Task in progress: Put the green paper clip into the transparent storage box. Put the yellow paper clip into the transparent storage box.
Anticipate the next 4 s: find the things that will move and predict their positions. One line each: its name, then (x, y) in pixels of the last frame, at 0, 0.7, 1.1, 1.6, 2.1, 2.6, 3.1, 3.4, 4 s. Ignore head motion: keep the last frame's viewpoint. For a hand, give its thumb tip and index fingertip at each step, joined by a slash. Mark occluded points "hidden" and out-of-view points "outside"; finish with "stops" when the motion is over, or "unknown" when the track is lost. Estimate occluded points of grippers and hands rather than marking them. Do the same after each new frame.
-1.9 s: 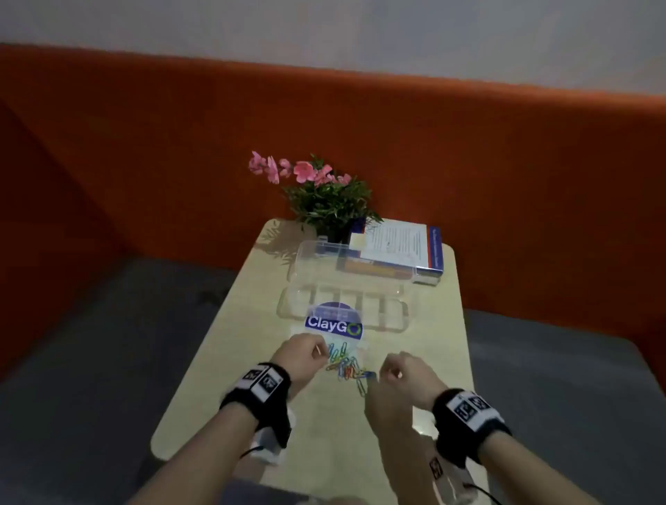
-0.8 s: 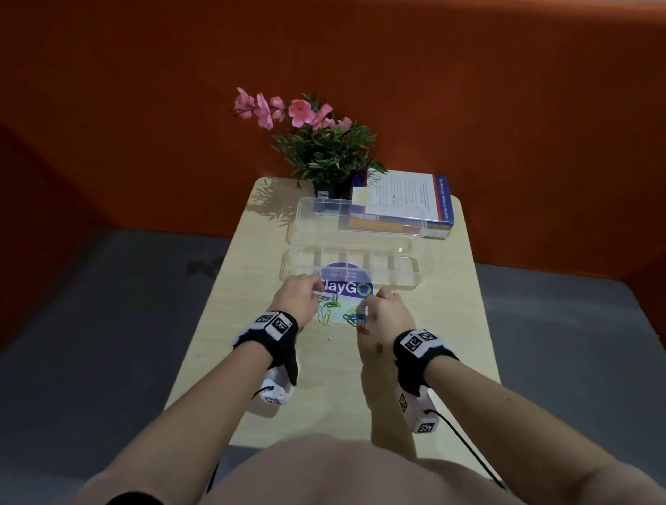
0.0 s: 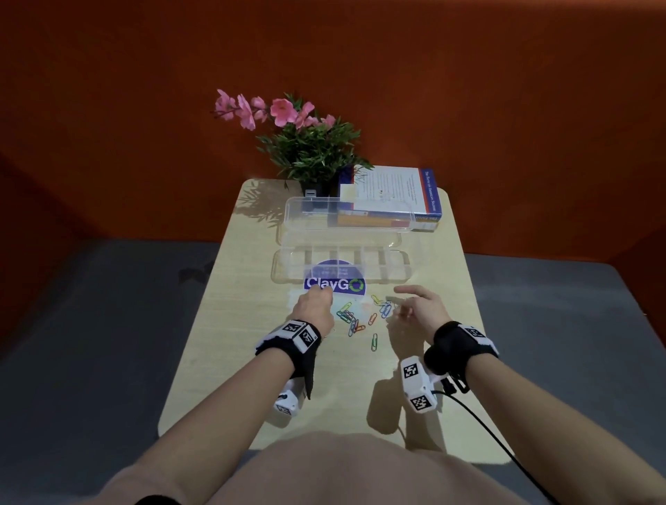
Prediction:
left hand: (319, 310)/(327, 304) (322, 308)/(317, 305) (316, 309)/(320, 307) (317, 306)/(326, 300) (283, 288)/(291, 292) (315, 307)/(303, 303) (316, 301)/(308, 310) (296, 235)/(297, 249) (292, 227)/(295, 238)
right hand: (406, 306)/(396, 293) (381, 301)/(378, 306) (386, 303)/(379, 297) (382, 300)/(375, 296) (325, 326)/(330, 327) (342, 339)/(345, 338) (362, 317)/(368, 318) (371, 310)/(359, 303) (344, 251)/(335, 251)

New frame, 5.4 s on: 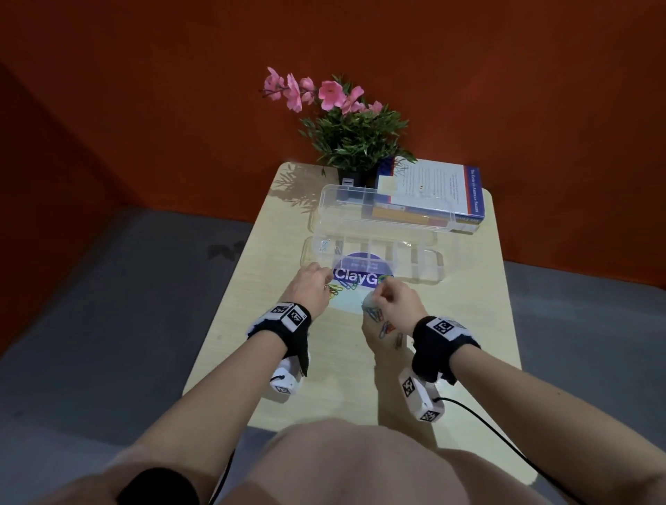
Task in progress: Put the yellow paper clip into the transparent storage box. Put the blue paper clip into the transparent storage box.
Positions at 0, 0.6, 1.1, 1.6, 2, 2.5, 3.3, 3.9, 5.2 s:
green paper clips: (338, 286) (338, 286) (338, 286) hidden hidden hidden hidden hidden (415, 296)
left hand: (325, 285)/(332, 278) (326, 292)/(334, 286) (316, 293)/(326, 280) (331, 285)/(334, 280) (326, 280)/(332, 275) (328, 285)/(335, 282) (374, 313)/(357, 308) (367, 324)/(359, 311) (351, 215)/(357, 229)
right hand: (375, 298)/(377, 300) (395, 301)/(392, 299) (387, 295)/(383, 298) (363, 283)/(351, 273) (374, 283)/(370, 285) (370, 288)/(373, 283) (408, 282)/(405, 297) (426, 316)/(431, 325) (408, 288)/(406, 286)

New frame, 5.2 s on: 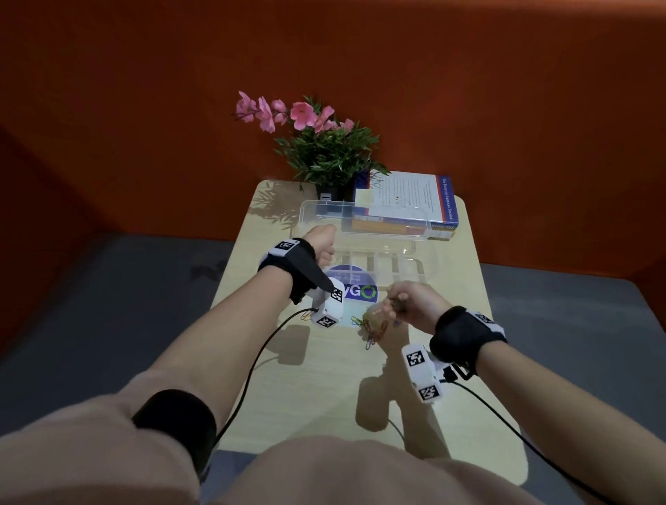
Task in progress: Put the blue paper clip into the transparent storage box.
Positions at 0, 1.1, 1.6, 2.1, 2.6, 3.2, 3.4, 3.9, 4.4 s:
green paper clips: (399, 305) (338, 261) stops
yellow paper clips: (312, 311) (312, 311) (312, 311) (312, 311) (326, 301) (337, 293) (339, 292) (345, 279) (362, 261)
left hand: (331, 229)/(338, 243) (315, 296)/(320, 288) (310, 290)/(319, 288) (306, 295)/(312, 296) (316, 314)/(310, 307) (318, 306)/(323, 306) (342, 297)/(345, 294) (348, 266)/(358, 271) (358, 226)/(363, 241)
right hand: (391, 298)/(389, 297) (363, 301)/(350, 301) (376, 317)/(368, 314) (378, 312)/(374, 313) (355, 304)/(365, 310) (375, 304)/(378, 302) (386, 310)/(390, 302) (378, 321)/(380, 325) (396, 308)/(391, 298)

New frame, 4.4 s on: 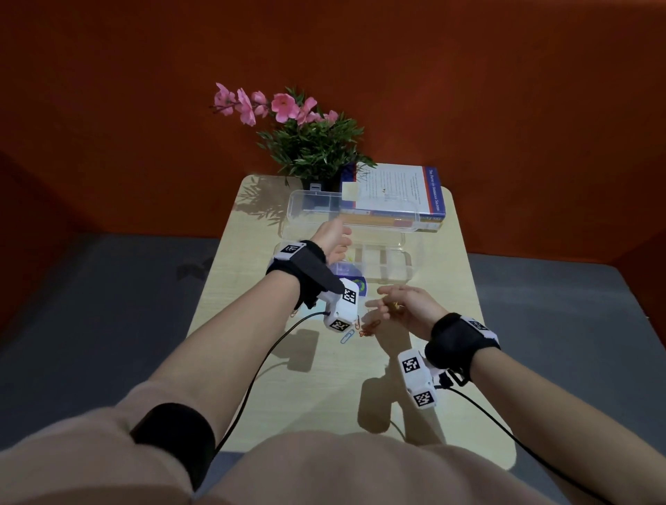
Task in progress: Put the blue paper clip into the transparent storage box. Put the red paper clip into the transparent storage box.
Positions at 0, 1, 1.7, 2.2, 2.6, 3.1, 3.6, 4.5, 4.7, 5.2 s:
blue paper clips: hidden (351, 313) (388, 310) (388, 313) (406, 309) (428, 303) (397, 246) (378, 257) stops
left hand: (344, 220)/(351, 235) (302, 308)/(292, 302) (345, 335)/(346, 329) (362, 308)/(360, 299) (379, 253)/(381, 249) (406, 332)/(392, 324) (385, 331)/(381, 326) (338, 262)/(335, 270) (307, 299)/(303, 285) (288, 302)/(298, 303)
right hand: (385, 301)/(380, 291) (354, 316)/(347, 312) (394, 309)/(385, 299) (390, 311)/(394, 308) (395, 312)/(393, 310) (428, 303)/(428, 307) (398, 249)/(397, 250) (357, 331)/(350, 328) (373, 343)/(376, 356) (364, 324)/(366, 332)

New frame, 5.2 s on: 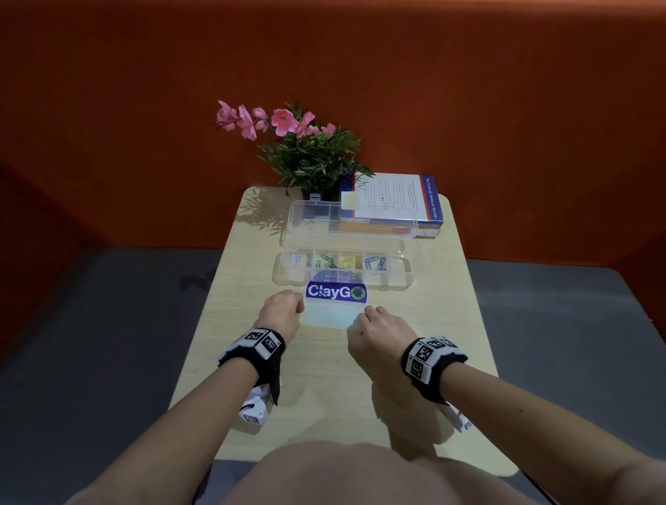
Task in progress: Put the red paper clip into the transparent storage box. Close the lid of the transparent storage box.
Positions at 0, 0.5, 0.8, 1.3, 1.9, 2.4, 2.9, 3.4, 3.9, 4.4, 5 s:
left hand: (289, 309)/(300, 310) (289, 306)/(299, 304) (308, 299)/(319, 298) (395, 243)/(406, 240) (374, 232)/(384, 231) (368, 265)/(374, 266) (372, 267)/(377, 265) (375, 260)/(377, 263) (394, 244)/(397, 244) (310, 222)/(290, 219) (285, 209)/(287, 226)
right hand: (365, 330)/(367, 338) (404, 265)/(402, 267) (416, 251)/(404, 251) (403, 305)/(398, 302) (398, 297)/(401, 301) (420, 265)/(420, 267) (413, 266)/(410, 264) (424, 261)/(421, 253) (435, 248)/(429, 242) (415, 213)/(411, 227) (421, 216)/(414, 226)

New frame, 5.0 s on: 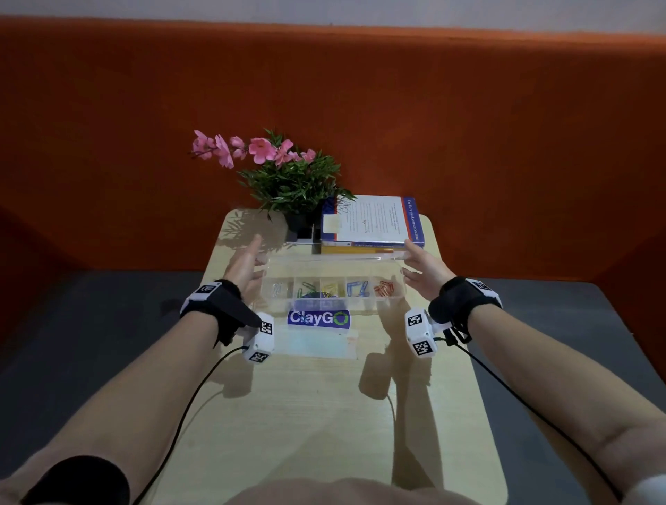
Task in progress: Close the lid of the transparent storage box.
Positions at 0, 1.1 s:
left hand: (264, 236)/(268, 252) (291, 312)/(306, 256)
right hand: (400, 241)/(395, 250) (376, 302)/(370, 266)

